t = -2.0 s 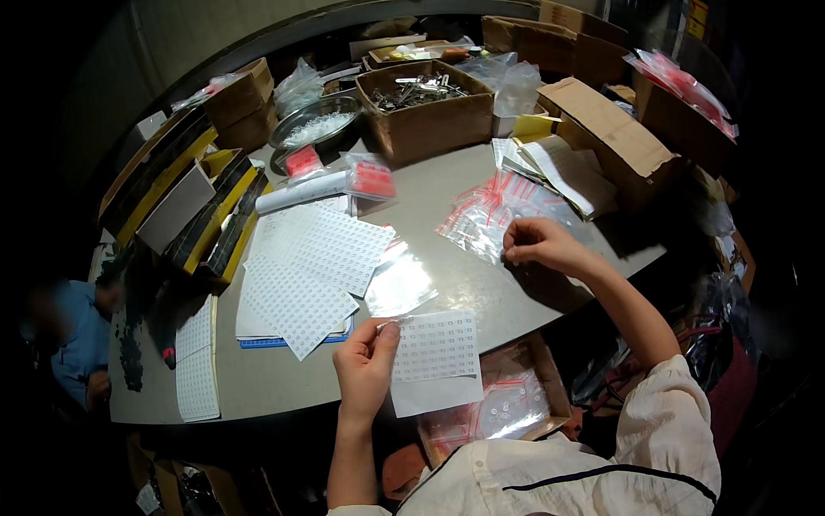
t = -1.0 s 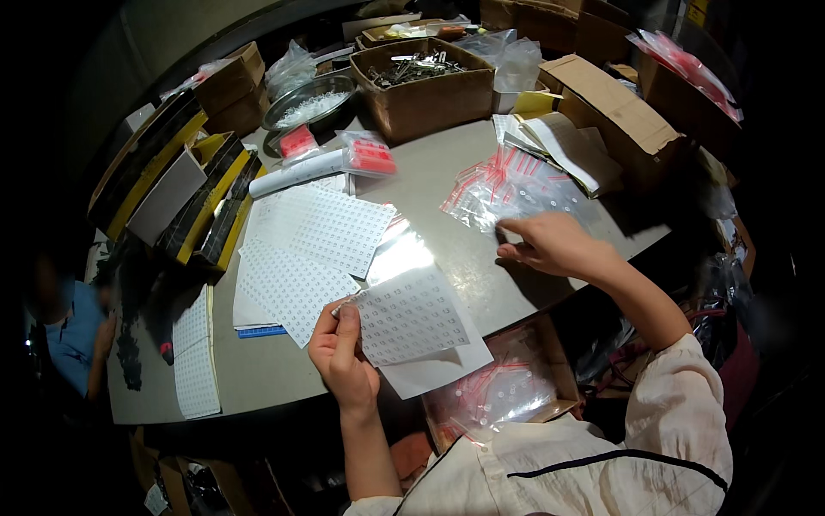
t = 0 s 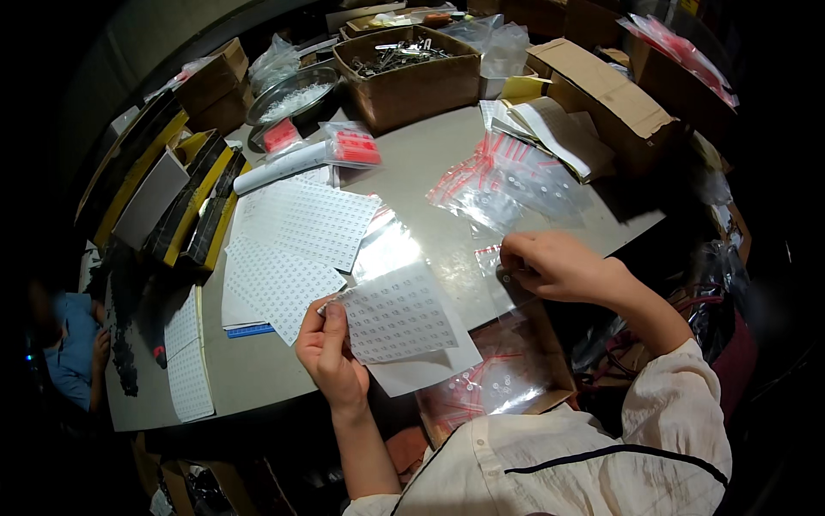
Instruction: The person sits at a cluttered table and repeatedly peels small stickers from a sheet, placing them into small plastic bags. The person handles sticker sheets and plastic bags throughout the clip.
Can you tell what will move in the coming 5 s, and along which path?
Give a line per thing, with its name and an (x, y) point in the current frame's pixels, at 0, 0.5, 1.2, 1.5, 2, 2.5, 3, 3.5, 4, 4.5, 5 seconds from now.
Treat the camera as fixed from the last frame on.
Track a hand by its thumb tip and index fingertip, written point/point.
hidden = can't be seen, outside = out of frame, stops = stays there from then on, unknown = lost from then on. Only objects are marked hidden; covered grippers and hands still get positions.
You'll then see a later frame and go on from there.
white numbered sticker sheet: (406, 328) (405, 325) (407, 329) (406, 328) (436, 337) (430, 349) (433, 345) (432, 345) (426, 347) (424, 342) (431, 337)
small clear zip bag: hidden (506, 217) (491, 274) (491, 279) hidden hidden hidden hidden hidden hidden hidden
small clear zip bag: hidden hidden hidden hidden hidden hidden (484, 224) (484, 265) (507, 268) hidden hidden
small clear zip bag: hidden hidden hidden hidden hidden hidden hidden hidden (476, 238) (477, 249) (501, 302)
left hand: (329, 306)/(343, 298) (328, 305)/(343, 298) (331, 306)/(345, 300) (331, 304)/(345, 298) (388, 308)/(400, 292) (389, 312)/(399, 314) (386, 310)/(396, 306) (381, 310)/(395, 305) (363, 312)/(380, 309) (367, 306)/(383, 299) (374, 305)/(383, 312)
right hand: (520, 276)/(514, 259) (505, 262)/(517, 229) (511, 284)/(488, 266) (511, 257)/(506, 235) (458, 305)/(442, 282) (430, 313)/(418, 299) (511, 252)/(511, 244) (504, 264)/(511, 245) (513, 294)/(512, 266) (498, 261)/(501, 246) (492, 298)/(488, 274)

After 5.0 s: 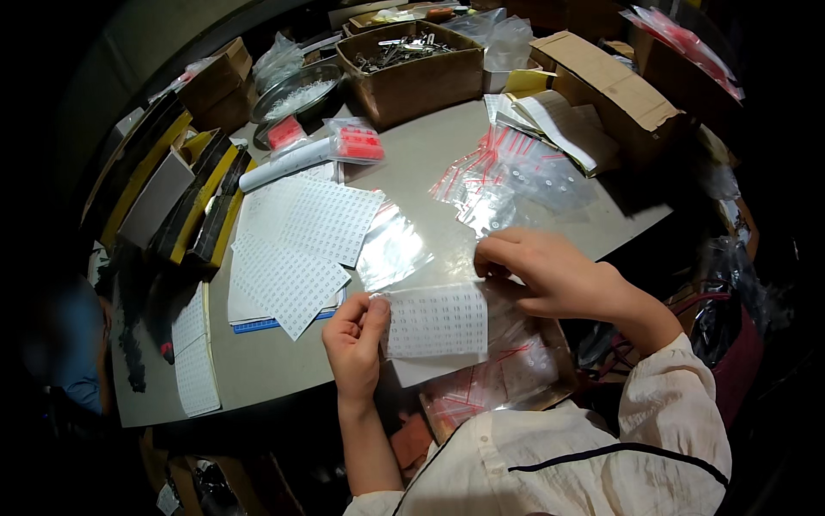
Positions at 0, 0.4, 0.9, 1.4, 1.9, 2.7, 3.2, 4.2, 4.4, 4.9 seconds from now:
white numbered sticker sheet: (436, 332) (439, 325) (444, 344) (442, 338) (438, 336) (430, 333) (418, 329) (432, 323) (436, 330) (433, 341)
small clear zip bag: hidden hidden (487, 216) (487, 216) (495, 245) (505, 300) (505, 300) hidden hidden hidden
left hand: (378, 300)/(388, 307) (379, 304)/(394, 299) (399, 312)/(404, 298) (389, 312)/(405, 297) (382, 313)/(397, 299) (369, 309)/(380, 294) (345, 310)/(356, 292) (400, 308)/(382, 282) (403, 306)/(395, 293) (398, 311)/(397, 305)
right hand: (497, 293)/(493, 269) (492, 244)/(473, 227) (412, 307)/(405, 291) (505, 230)/(499, 219) (522, 244)/(523, 230) (520, 263)/(519, 246) (517, 246)/(524, 217) (448, 285)/(438, 255) (457, 282)/(450, 268) (460, 302)/(457, 293)

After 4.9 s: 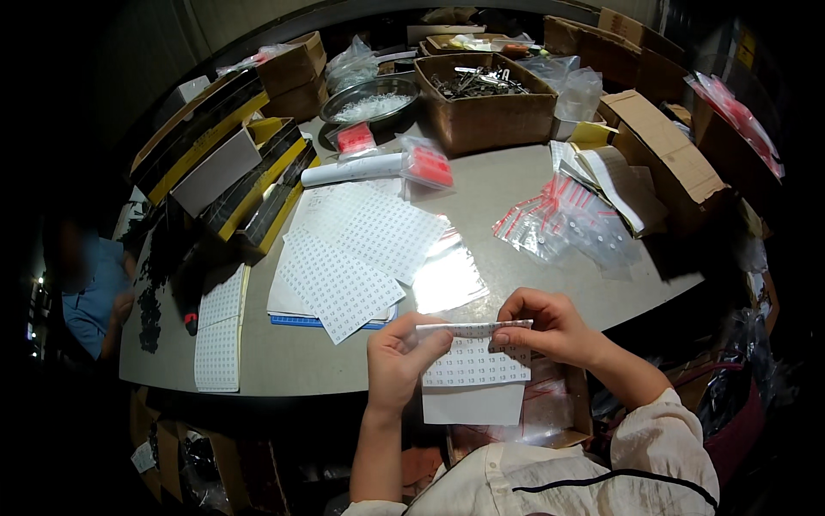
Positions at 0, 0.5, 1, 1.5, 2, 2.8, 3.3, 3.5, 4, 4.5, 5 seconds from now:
small clear zip bag: hidden hidden hidden hidden hidden (549, 283) (536, 340) hidden hidden hidden hidden
small clear zip bag: hidden hidden hidden hidden hidden hidden hidden (548, 285) (553, 303) (565, 325) hidden
left hand: (448, 336)/(447, 329) (454, 336)/(451, 334) (453, 339)/(452, 337) (449, 338)/(448, 335) (447, 336)/(447, 332) (437, 324)/(434, 322) (434, 327)/(431, 324) stops
right hand: (506, 337)/(504, 329) (536, 339)/(536, 302) (589, 312)/(574, 293) (542, 327)/(532, 304) (513, 342)/(503, 322) (573, 277)/(581, 266) (567, 321)/(574, 307) (576, 282)/(576, 270) (569, 330)/(576, 306) (556, 316)/(544, 302) (550, 283)/(532, 260)

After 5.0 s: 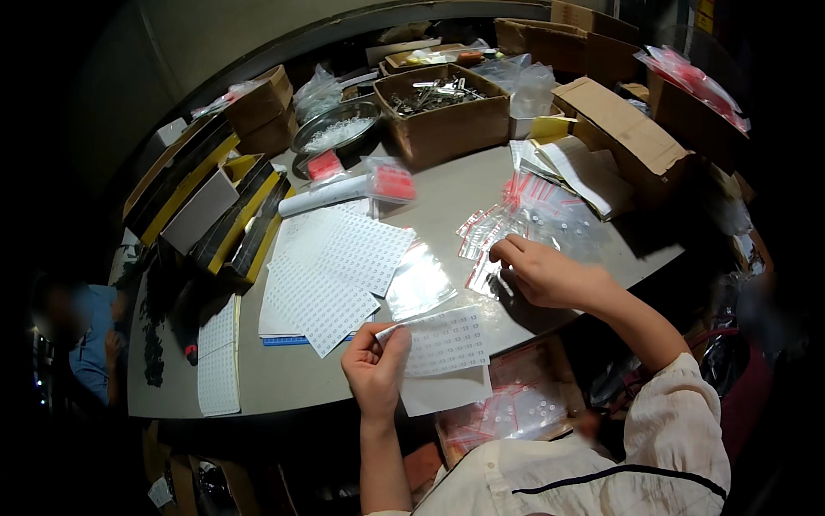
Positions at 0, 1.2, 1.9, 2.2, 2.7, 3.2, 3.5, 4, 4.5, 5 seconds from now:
small clear zip bag: hidden hidden hidden hidden hidden hidden (507, 257) (509, 340) stops
small clear zip bag: hidden hidden hidden hidden hidden hidden hidden (500, 247) (498, 280) (501, 279)
left hand: (401, 331)/(401, 330) (430, 328)/(428, 316) (408, 328)/(410, 323) (400, 336)/(402, 331) (405, 336)/(406, 330) (396, 332)/(399, 330) (394, 332)/(398, 330) (394, 333)/(397, 330) (395, 332)/(400, 329) (390, 327)/(398, 319)
right hand: (519, 277)/(498, 258) (469, 329)/(456, 318) (518, 288)/(518, 282) (523, 253)/(529, 255) (535, 276)/(543, 264) (525, 268)/(522, 255) (516, 264)/(519, 249) (515, 285)/(529, 264) (519, 286)/(512, 273) (529, 277)/(522, 240)

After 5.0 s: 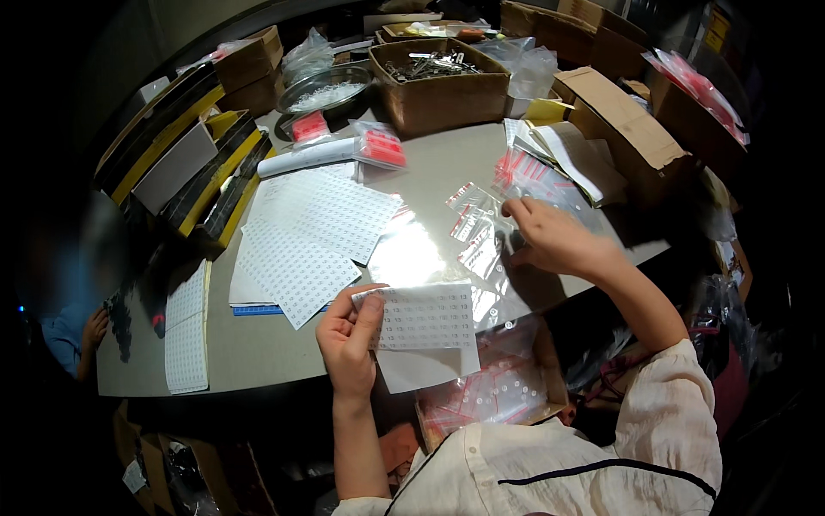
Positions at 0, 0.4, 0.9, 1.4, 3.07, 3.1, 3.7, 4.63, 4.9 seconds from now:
white numbered sticker sheet: (427, 334) (424, 337) (426, 344) (433, 346) (422, 347) (421, 350) (423, 337) (444, 347) (435, 359)
small clear zip bag: (487, 255) (516, 307) hidden hidden hidden hidden hidden hidden hidden
small clear zip bag: (477, 222) (477, 222) (477, 222) (477, 222) (487, 274) (487, 283) hidden hidden hidden
small clear zip bag: hidden hidden hidden hidden hidden hidden (573, 220) (505, 260) (505, 260)
left hand: (373, 296)/(382, 289) (367, 295)/(389, 292) (387, 296)/(387, 310) (388, 298)/(388, 313) (365, 301)/(371, 310) (361, 301)/(367, 309) (361, 295)/(366, 305) (400, 310)/(401, 311) (400, 308)/(404, 309)
right hand: (517, 255)/(513, 218) (518, 326)/(515, 292) (423, 310)/(418, 287) (456, 282)/(453, 269) (493, 260)/(509, 226) (496, 273)/(510, 236) (541, 267)/(562, 221) (422, 309)/(423, 295) (434, 323)/(423, 307)

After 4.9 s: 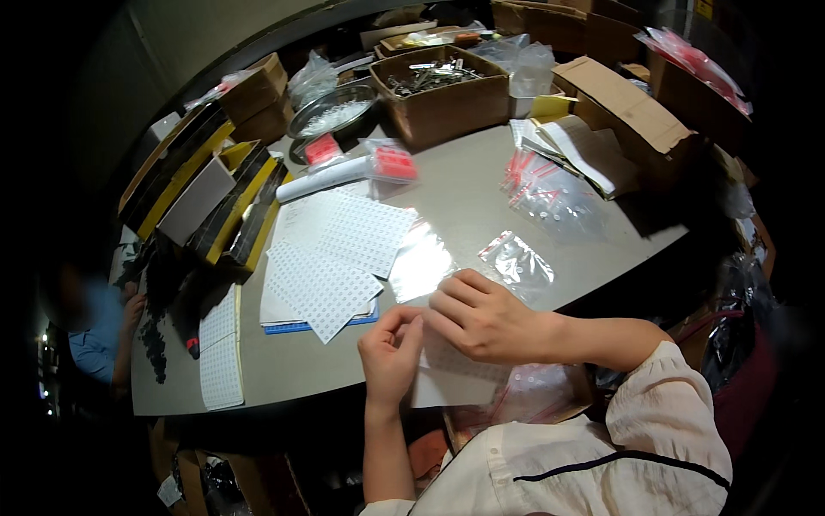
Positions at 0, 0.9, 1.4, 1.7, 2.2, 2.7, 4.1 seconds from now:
white numbered sticker sheet: (458, 364) (461, 350) (465, 349) (459, 355) (462, 352) (459, 351) (459, 335)
small clear zip bag: hidden hidden hidden hidden (555, 211) (528, 259) hidden
left hand: (422, 317)/(426, 318) (419, 315)/(422, 317) (420, 316)/(423, 319) (420, 317)/(423, 320) (420, 317)/(421, 319) (413, 316)/(417, 319) (426, 317)/(404, 294)
right hand: (454, 329)/(443, 315) (529, 260)/(528, 247) (518, 301)/(521, 289) (445, 317)/(444, 298) (563, 240)/(563, 230) (548, 263)/(548, 253) (485, 317)/(470, 279)

